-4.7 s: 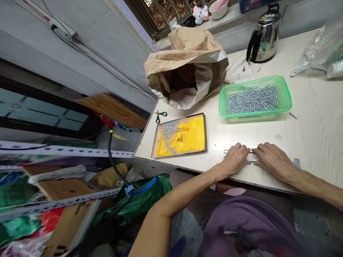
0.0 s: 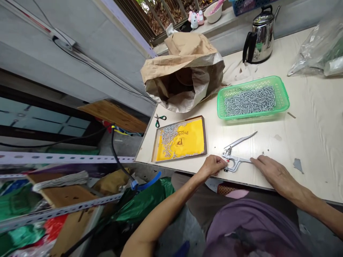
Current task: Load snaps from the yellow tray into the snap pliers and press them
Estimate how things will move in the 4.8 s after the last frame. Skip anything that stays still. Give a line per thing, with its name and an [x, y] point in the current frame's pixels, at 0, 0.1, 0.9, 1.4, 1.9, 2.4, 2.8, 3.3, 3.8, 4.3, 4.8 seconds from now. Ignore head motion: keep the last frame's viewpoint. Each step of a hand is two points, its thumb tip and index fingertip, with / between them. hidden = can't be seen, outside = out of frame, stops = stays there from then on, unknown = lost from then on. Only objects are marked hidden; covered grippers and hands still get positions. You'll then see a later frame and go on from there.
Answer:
silver metal snap pliers: [237, 156] [237, 156] [237, 159] [246, 156] [247, 151] [234, 155] [232, 151] [231, 151] [232, 148] [236, 157] [244, 149]
left hand: [227, 164]/[224, 167] [228, 164]/[225, 168] [228, 169]/[224, 175] [249, 164]/[249, 149] [250, 157]/[249, 147] [266, 175]/[261, 159] [203, 157]/[207, 154] [172, 140]/[173, 142] [170, 140]/[172, 140] [202, 156]/[204, 156] [218, 162]/[220, 163]
right hand: [265, 167]/[247, 161] [263, 168]/[247, 160] [251, 161]/[246, 148] [253, 162]/[248, 151] [251, 155]/[250, 147] [238, 142]/[235, 143] [221, 154]/[223, 157] [223, 157]/[225, 160] [218, 156]/[221, 159] [236, 160]/[238, 163] [261, 152]/[258, 157]

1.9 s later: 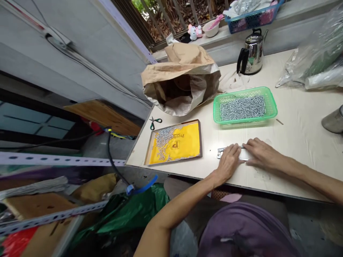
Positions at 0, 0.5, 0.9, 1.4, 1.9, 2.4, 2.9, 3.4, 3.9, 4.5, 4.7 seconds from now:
silver metal snap pliers: [241, 154] [229, 158] [227, 154] [226, 154] [226, 151] [231, 160] [238, 152] [236, 151] [233, 149] [238, 153] [238, 154]
left hand: [243, 160]/[243, 150] [258, 177]/[254, 162] [199, 160]/[203, 157] [168, 143]/[168, 145] [166, 143]/[168, 143] [197, 158]/[200, 159] [213, 164]/[215, 166] [216, 166]/[218, 166] [219, 160]/[218, 162] [230, 162]/[229, 163] [228, 162]/[228, 164]
right hand: [245, 158]/[244, 150] [232, 145]/[229, 146] [216, 157]/[218, 161] [218, 160]/[220, 163] [213, 159]/[216, 162] [230, 162]/[232, 166] [254, 155]/[251, 160] [226, 157]/[229, 162] [243, 116]/[241, 118] [259, 164]/[254, 158] [262, 162]/[254, 161]

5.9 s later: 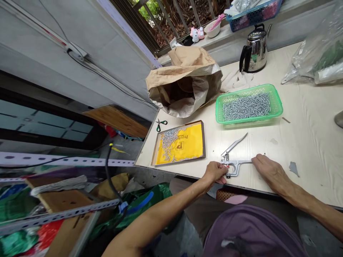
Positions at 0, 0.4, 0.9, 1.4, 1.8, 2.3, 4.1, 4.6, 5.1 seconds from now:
silver metal snap pliers: [235, 158] [236, 158] [235, 158] [236, 158] [236, 159] [243, 156] [235, 154] stops
left hand: [229, 170]/[228, 172] [229, 168]/[227, 170] [229, 169]/[229, 171] [231, 170]/[229, 172] [228, 167]/[226, 165] [246, 162]/[244, 149] [178, 148]/[180, 147] [169, 146]/[170, 148] [169, 145]/[172, 146]
right hand: [263, 162]/[255, 167] [259, 160]/[254, 165] [248, 161]/[246, 164] [246, 163]/[236, 142] [247, 161]/[244, 150] [250, 159]/[249, 150] unknown

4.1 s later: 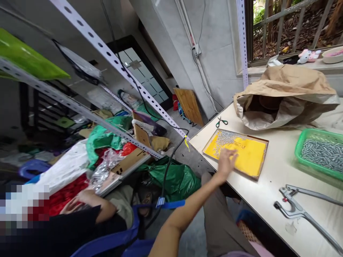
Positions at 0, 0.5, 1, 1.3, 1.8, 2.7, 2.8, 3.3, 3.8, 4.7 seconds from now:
silver metal snap pliers: [301, 207] [301, 207] [302, 208] [302, 208] [309, 215] [301, 214] [302, 216] [316, 223] [320, 223] [300, 211]
left hand: [238, 156]/[238, 156] [223, 147]/[222, 148] [224, 146]/[226, 148] [270, 189]/[265, 190] [291, 216]/[283, 216] [284, 217]/[282, 220] [283, 216]/[281, 220] [316, 234]/[324, 213] [318, 229]/[321, 218] [247, 171]/[248, 171]

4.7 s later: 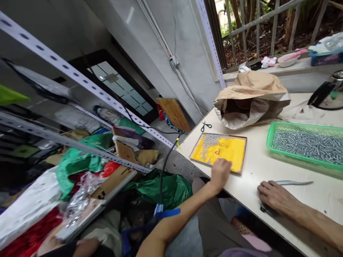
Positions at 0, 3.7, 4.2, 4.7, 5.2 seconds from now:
silver metal snap pliers: [276, 193] hidden [279, 204] [278, 205] [281, 206]

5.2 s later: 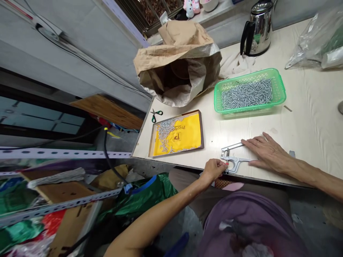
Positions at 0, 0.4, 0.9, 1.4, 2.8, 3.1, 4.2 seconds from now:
silver metal snap pliers: [237, 156] [242, 155] [245, 156] [236, 144] [231, 142] [234, 145] [236, 148]
left hand: [226, 165]/[225, 169] [242, 162]/[241, 146] [246, 159]/[242, 154] [255, 164]/[255, 154] [172, 131]/[175, 132] [182, 132]/[185, 131] [227, 157]/[225, 161]
right hand: [247, 158]/[240, 141] [249, 158]/[241, 140] [253, 153]/[250, 157] [253, 138]/[253, 136] [235, 142]/[231, 140] [244, 151]/[242, 155] [251, 150]/[245, 154]

